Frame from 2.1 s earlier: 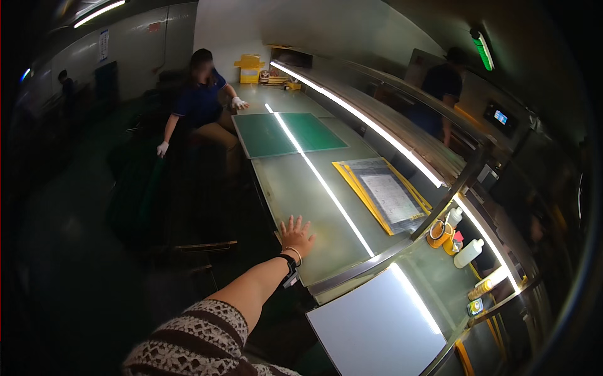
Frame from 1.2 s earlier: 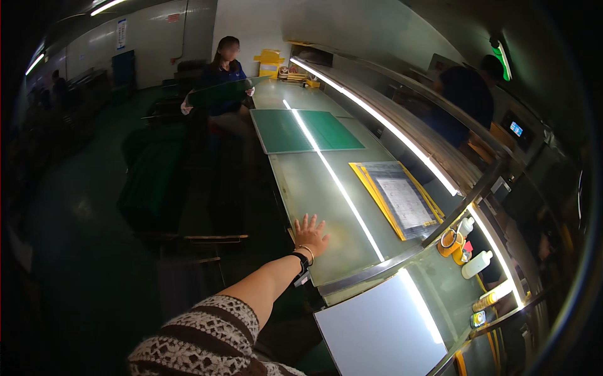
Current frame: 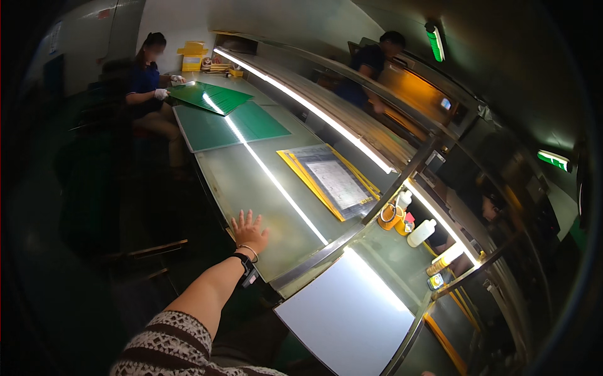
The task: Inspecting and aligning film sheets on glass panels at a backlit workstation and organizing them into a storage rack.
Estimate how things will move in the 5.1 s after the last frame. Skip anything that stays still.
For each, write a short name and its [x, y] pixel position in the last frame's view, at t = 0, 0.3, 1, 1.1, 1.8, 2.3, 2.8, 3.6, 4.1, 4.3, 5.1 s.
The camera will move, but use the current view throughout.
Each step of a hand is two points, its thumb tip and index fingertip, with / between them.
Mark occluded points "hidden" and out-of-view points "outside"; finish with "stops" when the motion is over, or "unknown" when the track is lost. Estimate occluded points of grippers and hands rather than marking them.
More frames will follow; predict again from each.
white copper-edged panel: hidden hidden [362, 118] [362, 118] [343, 133] [254, 224] [233, 222] [274, 221] [267, 226] [247, 227] [244, 231]
clear film with dense black pad pattern: hidden hidden [362, 118] [362, 118] [343, 133] [254, 224] [233, 221] [274, 221] [268, 226] [247, 227] [243, 230]
left hand: [265, 230]/[258, 215] [266, 229]/[258, 214] [267, 237]/[260, 220] [268, 239]/[260, 222] [265, 236]/[255, 222] [206, 241]/[215, 238] [209, 250]/[214, 244] [202, 223]/[222, 213] [205, 234]/[232, 235] [214, 240]/[228, 238] [209, 250]/[226, 249]
right hand: outside/[427, 372] [458, 279]/[458, 275] [354, 142]/[368, 125] [359, 138]/[374, 124] [361, 177]/[357, 166] [296, 261]/[292, 247] [266, 287]/[264, 266] [327, 253]/[317, 244] [284, 266]/[279, 256] [250, 287]/[246, 289] [234, 308]/[239, 291]

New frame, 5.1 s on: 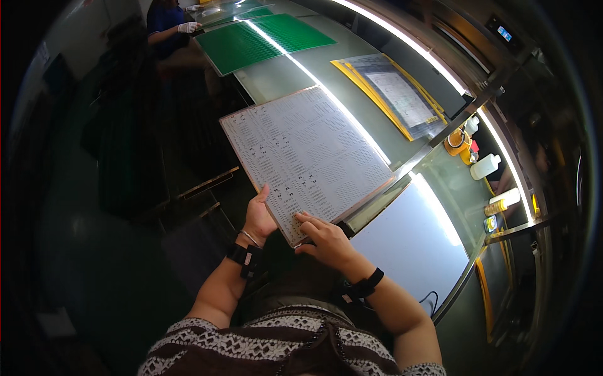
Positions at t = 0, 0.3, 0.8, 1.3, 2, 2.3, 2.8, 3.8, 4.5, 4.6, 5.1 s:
white copper-edged panel: [306, 158] [305, 159] [295, 163] [314, 157] [333, 147] stops
clear film with dense black pad pattern: [306, 158] [305, 159] [304, 129] [438, 73] [399, 259] [395, 253] [423, 255] [426, 257] [410, 257] stops
left hand: [266, 184]/[285, 179] [266, 185]/[285, 180] [270, 186]/[276, 187] [278, 179]/[282, 178] [326, 202]/[331, 215] [351, 190]/[347, 192] [421, 163]/[419, 165] [427, 166]/[427, 169] [408, 182]/[403, 182] [407, 181]/[401, 180] [407, 182]/[407, 171]
right hand: [299, 250]/[304, 230] [299, 244]/[299, 234] [354, 148]/[351, 151] [532, 91]/[534, 84] [429, 343]/[428, 338] [385, 344]/[384, 341] [401, 337]/[402, 340] [398, 339]/[398, 343] [399, 347]/[400, 350] stops

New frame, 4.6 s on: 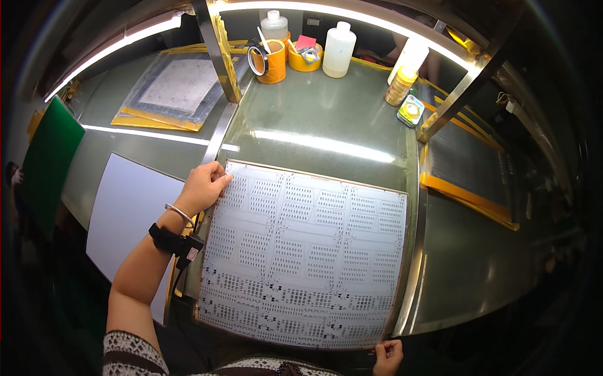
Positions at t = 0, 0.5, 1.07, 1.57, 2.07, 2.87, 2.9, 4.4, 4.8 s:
white copper-edged panel: [132, 219] [132, 219] [132, 219] [132, 219] [132, 219] [132, 219] [132, 219] [132, 219] [135, 233]
white copper-edged panel: [304, 256] [304, 256] [304, 256] [304, 256] [304, 256] [304, 256] [304, 256] [349, 173] [328, 214]
left hand: [230, 177]/[224, 182] [231, 178]/[223, 165] [228, 177]/[225, 157] [227, 177]/[233, 162] [238, 188]/[230, 159] stops
right hand: [379, 345]/[383, 347] [379, 347]/[382, 348] [380, 345]/[383, 346] [381, 343]/[383, 345] [383, 326]/[396, 302] [395, 246]/[408, 218] [392, 264]/[406, 234] [521, 189]/[505, 168] [435, 185]/[424, 188]

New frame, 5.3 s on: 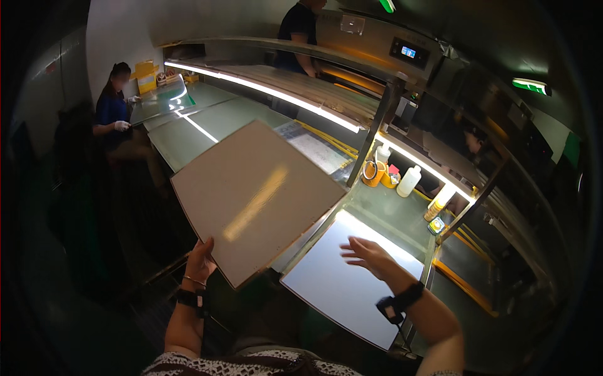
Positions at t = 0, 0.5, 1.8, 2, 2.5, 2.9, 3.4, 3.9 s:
white copper-edged panel: [256, 197] [225, 192] [233, 218] [228, 215] stops
clear film with sparse black markings: hidden [224, 191] [245, 174] [255, 112] [329, 267] [341, 286] [363, 276] [364, 275]
left hand: [211, 238]/[214, 229] [179, 206]/[212, 197] [211, 254]/[216, 252] [207, 246]/[211, 246] [242, 239]/[264, 251] [289, 247]/[282, 255] [341, 214]/[342, 217] [340, 209]/[341, 212]
right hand: [357, 238]/[349, 238] [264, 218]/[247, 209] [275, 138]/[269, 141] [316, 90]/[315, 90] [446, 299]/[441, 295] [373, 360]/[374, 357] [380, 353]/[384, 354] [380, 353]/[385, 355]

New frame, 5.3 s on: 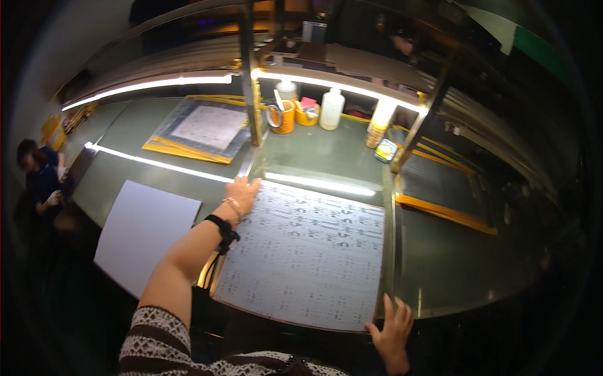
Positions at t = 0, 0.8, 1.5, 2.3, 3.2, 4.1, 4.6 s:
white copper-edged panel: [146, 235] [146, 235] [146, 235] [146, 235] [106, 263] [140, 364] [167, 358]
white copper-edged panel: [306, 256] [306, 256] [302, 268] outside hidden hidden hidden
clear film with sparse black markings: [306, 256] [306, 256] [303, 267] outside hidden hidden hidden
left hand: [253, 193]/[257, 182] [237, 296]/[218, 274] [215, 300]/[220, 304] [132, 292]/[127, 287] [118, 303]/[121, 295] [161, 375]/[162, 375] [189, 366]/[187, 365]
right hand: [370, 322]/[383, 299] [375, 224]/[384, 207] [372, 326]/[367, 313] outside [262, 237]/[252, 229] [315, 266]/[300, 249] [325, 273]/[311, 252]

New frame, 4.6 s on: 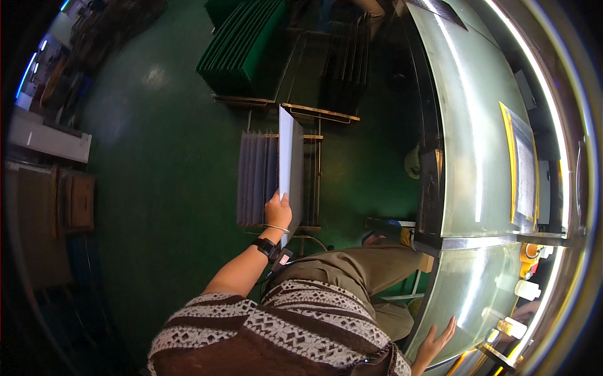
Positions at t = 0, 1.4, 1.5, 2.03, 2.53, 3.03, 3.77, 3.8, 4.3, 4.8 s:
white copper-edged panel: [290, 169] [294, 161] [296, 161] [301, 159] [296, 168] [300, 166] [304, 171] stops
left hand: [285, 194]/[283, 188] [295, 197]/[293, 188] [296, 196]/[294, 187] [300, 192]/[299, 181] [302, 195]/[297, 201] [305, 193]/[300, 201] [302, 204]/[296, 207] [302, 204]/[296, 207] [306, 202]/[299, 205] [308, 192]/[293, 197]

